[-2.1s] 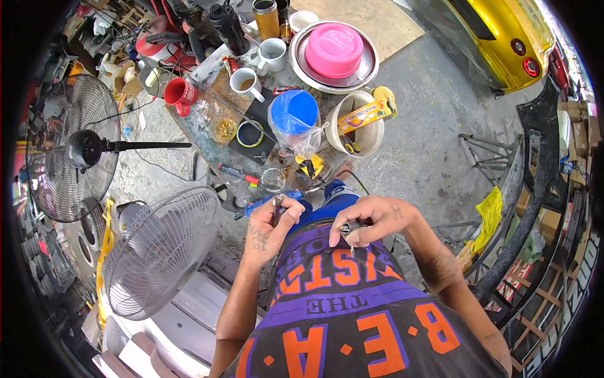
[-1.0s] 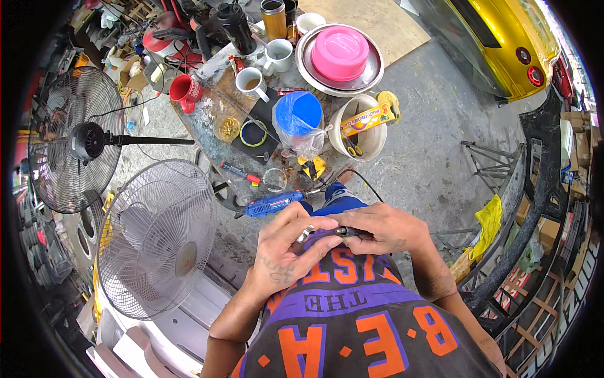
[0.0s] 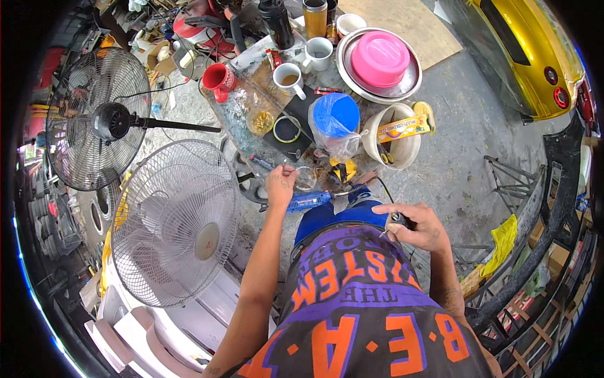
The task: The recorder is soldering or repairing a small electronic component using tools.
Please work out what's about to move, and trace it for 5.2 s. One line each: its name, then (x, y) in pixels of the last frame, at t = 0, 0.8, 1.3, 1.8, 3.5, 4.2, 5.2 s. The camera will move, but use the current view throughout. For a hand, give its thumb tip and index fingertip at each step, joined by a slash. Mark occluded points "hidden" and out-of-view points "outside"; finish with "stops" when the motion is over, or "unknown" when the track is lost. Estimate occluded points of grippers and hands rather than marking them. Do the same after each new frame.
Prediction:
silver combination wrench: (284, 170) (286, 158) (332, 242) (333, 247) (326, 249) stops
black rotary tool flex-shaft handpiece: (402, 221) (397, 232) (388, 255) (381, 264) (377, 268) stops
small cutting disc on a mandrel: hidden hidden (347, 249) (347, 262) (340, 265) stops
left hand: (296, 171)/(291, 172) (302, 156)/(301, 155) (336, 243)/(348, 248) (338, 255)/(349, 259) (332, 257)/(341, 261) (340, 261)/(340, 267) (336, 260)/(345, 264)
right hand: (392, 231)/(376, 207) (388, 242)/(377, 225) (382, 272)/(366, 265) (373, 278)/(357, 274) (369, 281)/(351, 273) (365, 284)/(348, 276) (367, 279)/(348, 273)

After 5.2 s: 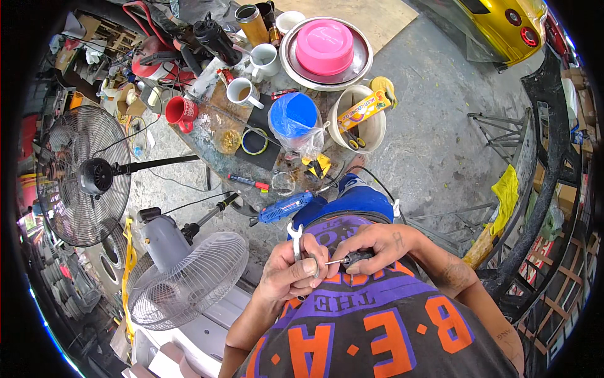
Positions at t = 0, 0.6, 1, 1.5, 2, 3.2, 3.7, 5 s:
silver combination wrench: (298, 253) (298, 252) (263, 183) (269, 176) (307, 249) (263, 191) hidden (345, 209)
black rotary tool flex-shaft handpiece: (358, 257) (357, 256) (372, 239) (373, 228) (356, 240) (394, 184) (404, 184) (412, 165)
small cutting disc on a mandrel: (319, 265) (320, 265) hidden hidden hidden hidden hidden (383, 193)
left hand: (309, 261)/(321, 263) (317, 262)/(321, 264) (271, 178)/(269, 179) (288, 175)/(285, 175) (334, 250)/(335, 239) (268, 191)/(264, 191) (281, 191)/(280, 186) (379, 207)/(375, 195)
right hand: (352, 272)/(332, 270) (355, 274)/(336, 272) (371, 254)/(353, 253) (371, 242)/(349, 236) (350, 257)/(337, 248) (380, 189)/(378, 188) (391, 188)/(388, 186) (396, 178)/(393, 168)

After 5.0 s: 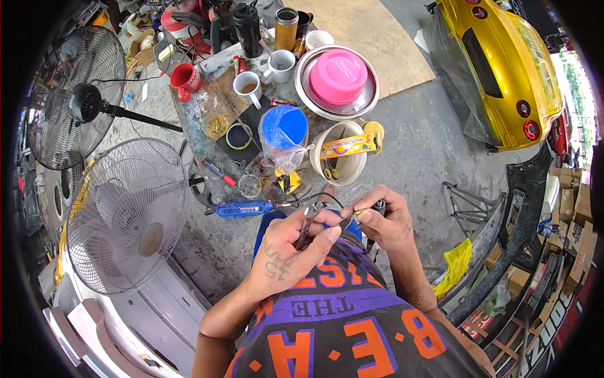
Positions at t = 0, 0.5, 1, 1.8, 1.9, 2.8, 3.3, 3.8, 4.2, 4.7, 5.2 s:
silver combination wrench: (305, 227) (307, 228) (304, 226) (290, 231) (290, 232) (319, 229) (307, 227) (280, 227) (289, 228) (294, 230) (293, 231)
black rotary tool flex-shaft handpiece: (377, 208) (379, 211) (375, 217) (394, 224) (399, 223) (381, 219) (376, 218) (376, 213) (372, 215) (370, 223) (371, 226)
small cutting disc on a mandrel: (343, 224) (344, 223) (337, 226) (319, 236) (321, 231) (351, 222) (339, 223) (302, 218) (314, 226) stops
tiny brass collet: (357, 215) (356, 215) (349, 219) hidden hidden (363, 227) (352, 226) (355, 221) (351, 222) (342, 229) (343, 232)
left hand: (336, 235)/(335, 223) (336, 233)/(332, 225) (328, 236)/(326, 227) (316, 246)/(314, 233) (313, 242)/(313, 233) (343, 230)/(338, 223) (341, 231)/(335, 220) (321, 228)/(314, 207) (329, 234)/(325, 215) (334, 235)/(332, 221) (333, 233)/(330, 221)
right hand: (359, 215)/(359, 205) (357, 216)/(358, 210) (353, 223)/(351, 213) (374, 229)/(376, 240) (381, 229)/(378, 237) (371, 226)/(362, 224) (357, 227)/(352, 224) (359, 222)/(350, 220) (358, 222)/(347, 218) (349, 230)/(343, 226) (350, 235)/(345, 230)

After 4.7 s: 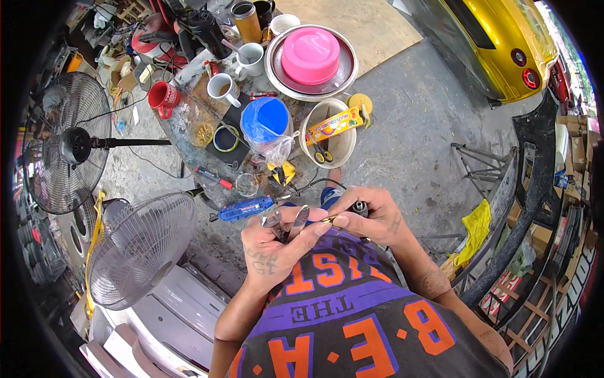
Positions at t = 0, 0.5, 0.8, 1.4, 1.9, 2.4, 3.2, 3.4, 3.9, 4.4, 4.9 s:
silver combination wrench: (277, 229) (277, 230) (274, 231) (284, 240) (287, 233) (252, 215) (226, 171) (229, 164) (225, 175) (245, 166) (237, 166)
black rotary tool flex-shaft handpiece: (360, 208) (362, 211) (354, 216) (339, 235) (335, 232) (333, 226) (354, 224) (358, 221) (347, 220) (351, 218) (345, 222)
small cutting disc on a mandrel: (299, 221) (299, 222) (296, 222) (306, 227) (305, 224) (264, 204) hidden hidden hidden hidden hidden
tiny brass collet: (329, 219) (331, 222) (330, 225) (329, 233) (324, 231) hidden hidden hidden hidden hidden hidden
left hand: (321, 227)/(317, 212) (321, 225)/(316, 212) (318, 227)/(314, 216) (317, 238)/(317, 223) (316, 235)/(317, 219) (283, 213)/(280, 205) (231, 168)/(230, 171) (238, 164)/(234, 164) (240, 173)/(241, 177) (247, 170)/(243, 169) (246, 170)/(242, 170)
right hand: (337, 219)/(331, 215) (339, 225)/(334, 219) (334, 231)/(329, 221) (322, 261)/(311, 247) (316, 256)/(299, 238) (316, 244)/(310, 240) (336, 236)/(335, 238) (340, 234)/(340, 233) (330, 233)/(326, 235) (334, 231)/(331, 232) (325, 238)/(324, 236)

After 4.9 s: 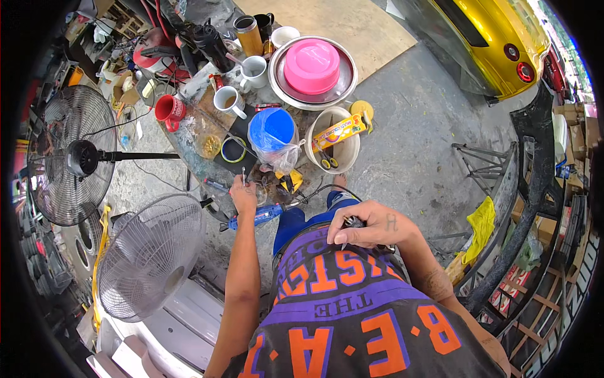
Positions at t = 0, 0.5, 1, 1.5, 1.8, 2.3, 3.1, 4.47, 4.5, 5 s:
silver combination wrench: (243, 178) (249, 201) (272, 225) (281, 229) (285, 233) (279, 227) (307, 236) (345, 255) (346, 256) (351, 250)
black rotary tool flex-shaft handpiece: (353, 223) (341, 226) (331, 230) (331, 237) (331, 238) (333, 239) (354, 242) (372, 247) (371, 246) (378, 239)
left hand: (252, 181)/(248, 181) (277, 195)/(268, 182) (311, 234)/(306, 218) (313, 238)/(315, 224) (315, 242)/(318, 225) (310, 244)/(304, 220) (339, 252)/(336, 228) (369, 265)/(365, 240) (366, 262)/(361, 240) (369, 258)/(367, 233)
right hand: (336, 238)/(334, 237) (324, 245)/(321, 245) (317, 251)/(314, 248) (316, 257)/(316, 249) (318, 262)/(305, 252) (323, 264)/(315, 258) (342, 266)/(332, 254) (373, 268)/(357, 266) (372, 268)/(356, 267) (373, 260)/(359, 257)

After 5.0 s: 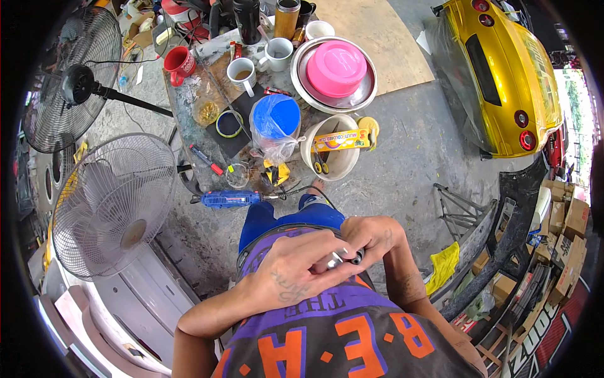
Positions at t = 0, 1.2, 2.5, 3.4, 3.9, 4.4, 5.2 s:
silver combination wrench: (332, 261) (219, 165) (296, 236) (296, 232) (298, 230) stops
black rotary tool flex-shaft handpiece: (358, 256) (376, 252) (339, 257) (337, 259) (345, 255) (345, 253) (340, 257)
left hand: (347, 273)/(353, 249) (232, 163)/(226, 163) (320, 246)/(317, 248) (325, 248)/(318, 245) (329, 248)/(320, 247) (328, 245)/(320, 243) (331, 247)/(321, 242)
right hand: (347, 275)/(335, 269) (358, 266)/(351, 262) (326, 279)/(310, 275) (326, 280)/(313, 276) (334, 265)/(324, 263) (335, 256)/(326, 250) (338, 257)/(326, 260)

